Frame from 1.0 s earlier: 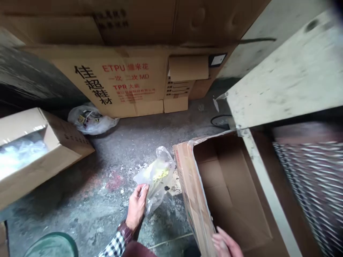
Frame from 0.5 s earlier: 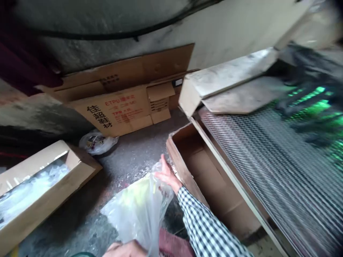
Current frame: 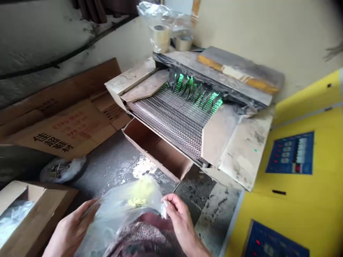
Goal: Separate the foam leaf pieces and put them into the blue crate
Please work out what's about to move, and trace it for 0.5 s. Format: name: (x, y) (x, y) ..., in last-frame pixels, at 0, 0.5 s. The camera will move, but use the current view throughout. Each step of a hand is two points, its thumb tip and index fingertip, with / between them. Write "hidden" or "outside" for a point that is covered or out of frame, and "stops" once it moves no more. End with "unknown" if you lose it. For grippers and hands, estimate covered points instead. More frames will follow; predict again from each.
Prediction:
clear plastic bag of yellow pieces: (129, 206) (188, 229)
left hand: (97, 206)/(101, 203) (159, 223)/(178, 216)
right hand: (165, 201)/(161, 203) (230, 253)/(224, 243)

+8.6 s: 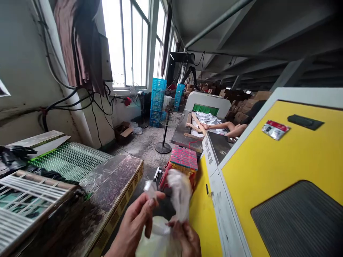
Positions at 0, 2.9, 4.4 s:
clear plastic bag of yellow pieces: (163, 228) (168, 122) (160, 121)
left hand: (154, 199)/(158, 206) (170, 120)/(170, 122) (169, 121)/(170, 120)
right hand: (178, 214)/(171, 219) (172, 117)/(173, 119) (171, 124)/(170, 123)

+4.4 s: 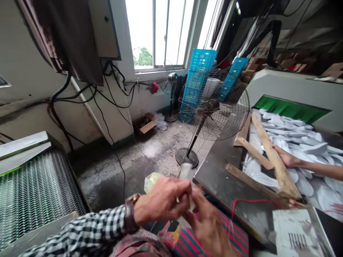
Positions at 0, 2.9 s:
clear plastic bag of yellow pieces: (158, 183) (146, 125)
left hand: (185, 199)/(186, 202) (126, 139)/(128, 140)
right hand: (189, 206)/(187, 191) (147, 119)/(150, 121)

